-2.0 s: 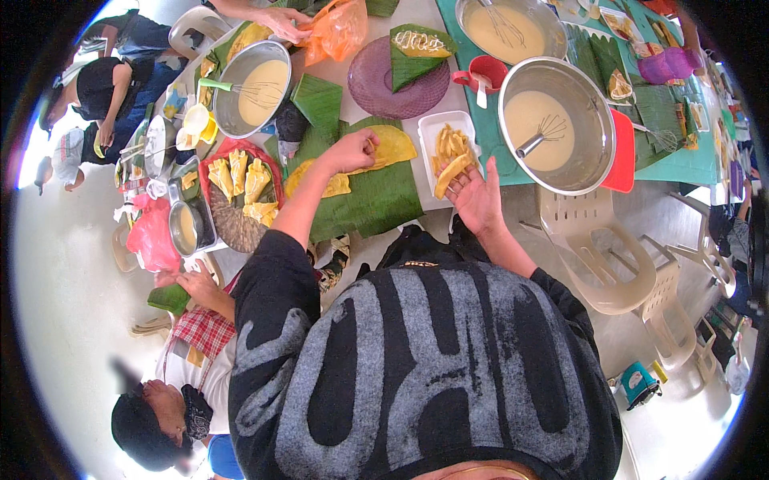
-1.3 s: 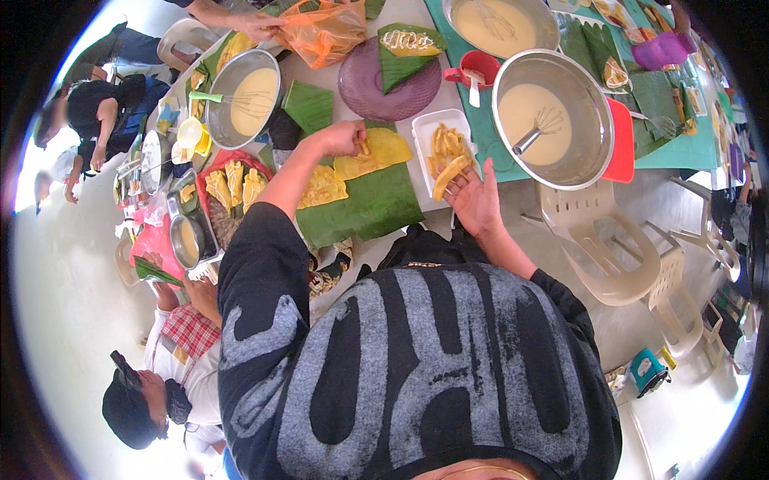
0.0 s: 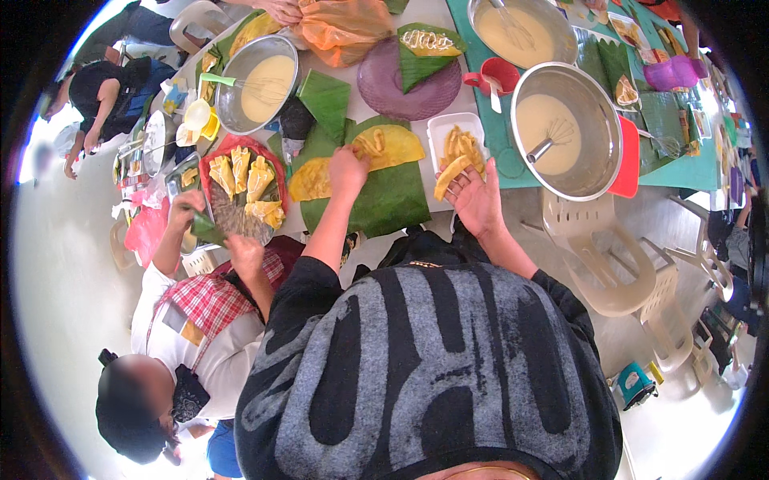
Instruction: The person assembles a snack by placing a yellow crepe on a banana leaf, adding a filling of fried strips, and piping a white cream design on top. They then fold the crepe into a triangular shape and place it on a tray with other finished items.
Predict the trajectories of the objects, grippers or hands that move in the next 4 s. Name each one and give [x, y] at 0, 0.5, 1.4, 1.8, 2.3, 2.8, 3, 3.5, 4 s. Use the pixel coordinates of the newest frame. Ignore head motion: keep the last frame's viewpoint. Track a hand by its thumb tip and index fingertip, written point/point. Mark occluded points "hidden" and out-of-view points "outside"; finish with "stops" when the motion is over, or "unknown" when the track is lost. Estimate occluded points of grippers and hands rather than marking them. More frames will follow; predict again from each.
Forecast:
long yellow filling strip: [451, 174] [451, 176] [445, 169] [447, 173] [433, 183] [448, 194] [452, 190] [476, 186] hidden
left hand: [365, 155]/[355, 152] [366, 156]/[363, 149] [436, 176]/[429, 169] [444, 182]/[432, 172] [423, 181]/[424, 173] [434, 190]/[431, 177] [441, 183]/[439, 175] [452, 149]/[451, 135] [445, 176]/[438, 158]
right hand: [493, 161]/[455, 157] [493, 161]/[455, 158] [490, 148]/[446, 152] [480, 151]/[446, 157] [457, 173]/[445, 164] [464, 193]/[458, 186] [464, 196]/[460, 188] [472, 188]/[478, 174] [463, 206]/[466, 197]

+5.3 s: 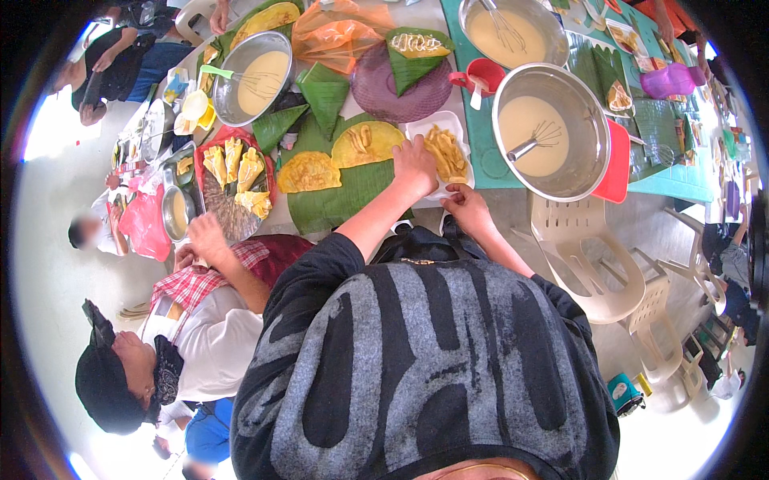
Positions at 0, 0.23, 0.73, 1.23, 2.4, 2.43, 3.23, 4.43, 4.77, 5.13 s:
small yellow filling piece: hidden [453, 180] [417, 169] [404, 174] [375, 137] stops
left hand: [429, 179]/[421, 163] [430, 178]/[423, 165] [429, 175]/[416, 159] [398, 177]/[396, 166] [382, 161]/[369, 164] [382, 162]/[369, 165] [380, 156]/[365, 156] [363, 175]/[343, 165] [355, 212]/[350, 214] [333, 230]/[332, 233]
right hand: [444, 201]/[450, 191] [444, 193]/[450, 185] [428, 166]/[421, 164] [408, 171]/[407, 159] [384, 132]/[381, 133] [383, 132]/[381, 132] [399, 132]/[389, 118] [386, 169]/[395, 164] [386, 189]/[383, 173] [371, 215]/[375, 205]

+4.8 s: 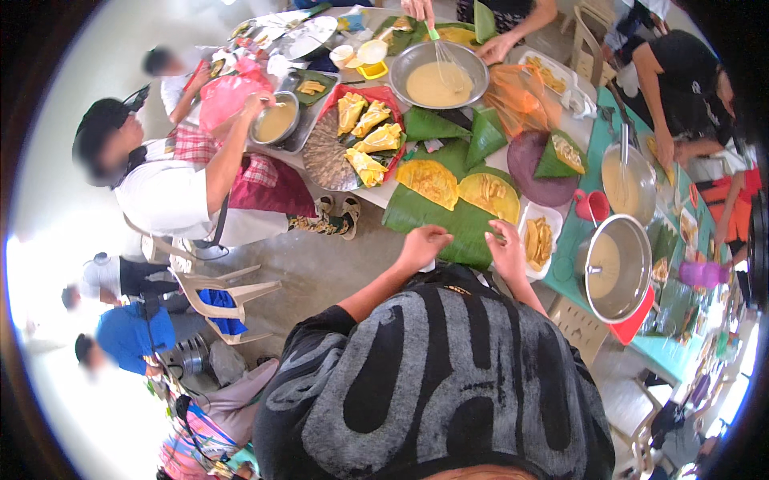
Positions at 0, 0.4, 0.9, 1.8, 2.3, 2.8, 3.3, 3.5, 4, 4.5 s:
folded banana leaf cone: [430, 125] [430, 125] [430, 125] [430, 125] [424, 125] [439, 141] [491, 129] [484, 126] [485, 130] [484, 135]
folded banana leaf cone: [485, 134] [485, 134] [485, 134] [485, 134] [485, 129] [486, 132] [497, 119] hidden hidden hidden
black and gray cloth bundle: [457, 119] [457, 119] [457, 119] [457, 119] [457, 119] [457, 119] [457, 119] [457, 119] [450, 123] [471, 127]
left hand: [448, 237]/[438, 235] [412, 238]/[406, 240] [443, 148]/[435, 140] [444, 139]/[442, 143] [418, 128]/[428, 132] [435, 154]/[435, 147] [471, 145]/[463, 131] [447, 143]/[441, 123] [447, 139]/[437, 126] [461, 141]/[459, 129]
right hand: [487, 236]/[492, 222] [457, 247]/[461, 242] [465, 207]/[462, 206] [449, 138]/[452, 140] [478, 146]/[490, 151] [492, 152]/[492, 156] [474, 152]/[491, 142] [469, 150]/[487, 135] [469, 151]/[486, 136] [477, 147]/[483, 138]

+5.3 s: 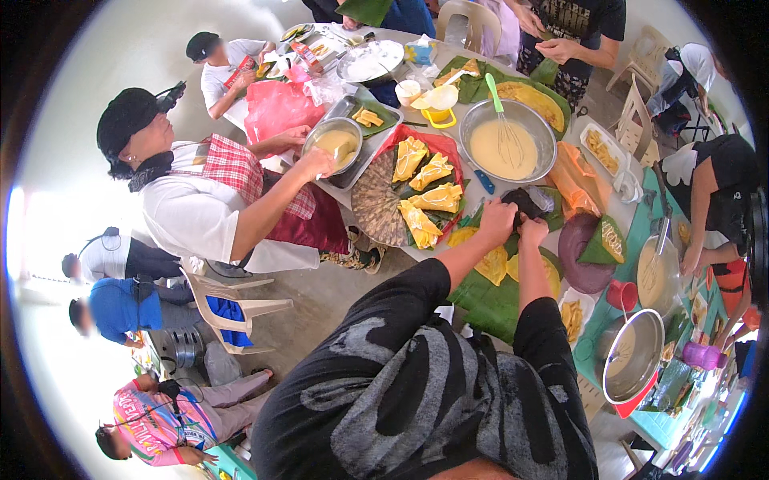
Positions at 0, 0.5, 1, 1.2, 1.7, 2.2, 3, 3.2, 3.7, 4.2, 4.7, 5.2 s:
left hand: [508, 221]/[514, 209] [501, 233]/[489, 222] [423, 284]/[420, 272] [410, 289]/[411, 277] [351, 307]/[351, 289] [414, 267]/[404, 243] [316, 122]/[331, 122] [277, 92]/[294, 88] [276, 64]/[280, 74] [277, 57]/[278, 65] [279, 56]/[288, 59] [263, 36]/[271, 39]
right hand: [524, 216]/[532, 217] [527, 219]/[540, 219] [463, 276]/[471, 253] [442, 289]/[450, 263] [406, 305]/[407, 285] [496, 284]/[477, 272] [534, 239]/[507, 229] [533, 233]/[507, 222] [483, 178]/[459, 169] [456, 141]/[442, 139] [450, 142]/[436, 143] [450, 141]/[434, 142]

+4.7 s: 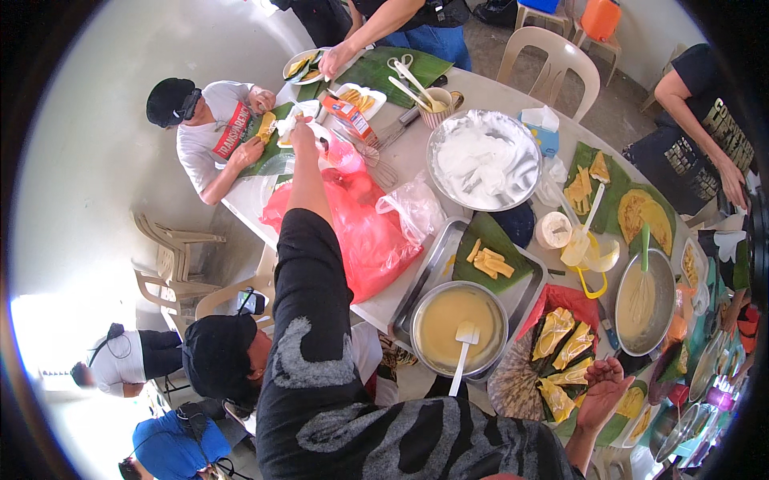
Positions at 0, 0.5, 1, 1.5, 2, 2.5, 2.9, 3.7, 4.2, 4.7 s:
white piping bag: [300, 119] [290, 109] [414, 92] [639, 450] [619, 449] [608, 410] [612, 406] stops
left hand: [296, 115]/[311, 118] [267, 87]/[282, 91] [314, 44]/[355, 9] [634, 439]/[628, 452] [601, 438]/[600, 449] [597, 401]/[598, 414] [598, 391]/[607, 413] [604, 392]/[608, 409] [600, 391]/[606, 411] [598, 392]/[605, 411]
right hand: [632, 376]/[612, 360] [634, 378]/[611, 360] [601, 431]/[594, 406] [649, 463]/[653, 428] [635, 441]/[629, 431] [622, 423]/[630, 415] [621, 413]/[625, 409] stops

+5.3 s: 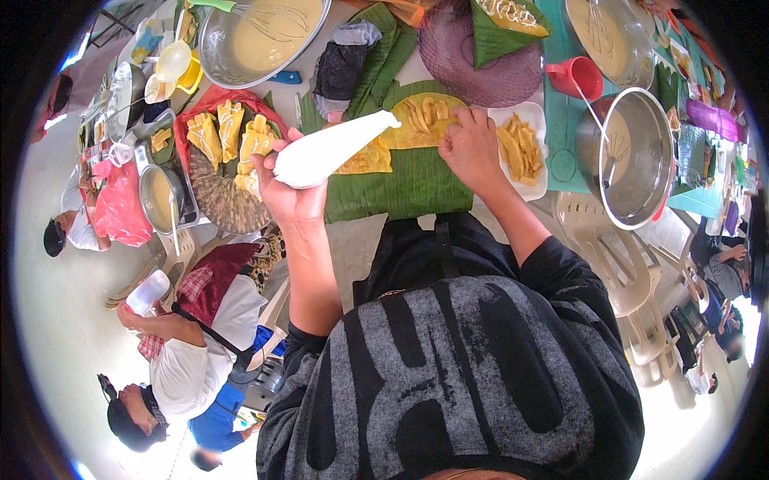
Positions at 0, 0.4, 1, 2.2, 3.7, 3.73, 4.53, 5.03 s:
white piping bag: [328, 151] [329, 152] [345, 144] [366, 134] [382, 119] [383, 118] [386, 106] [393, 101]
left hand: [251, 156]/[263, 171] [252, 155]/[265, 170] [257, 153]/[281, 165] [275, 133]/[313, 149] [312, 75]/[337, 109] [313, 73]/[338, 108] [328, 51]/[345, 91] [338, 43]/[353, 84]
right hand: [449, 142]/[453, 137] [442, 131]/[446, 127] [445, 127]/[445, 117] [390, 98]/[378, 105] [413, 94]/[401, 99] [414, 93]/[402, 98] [420, 90]/[404, 93] [423, 89]/[407, 89]

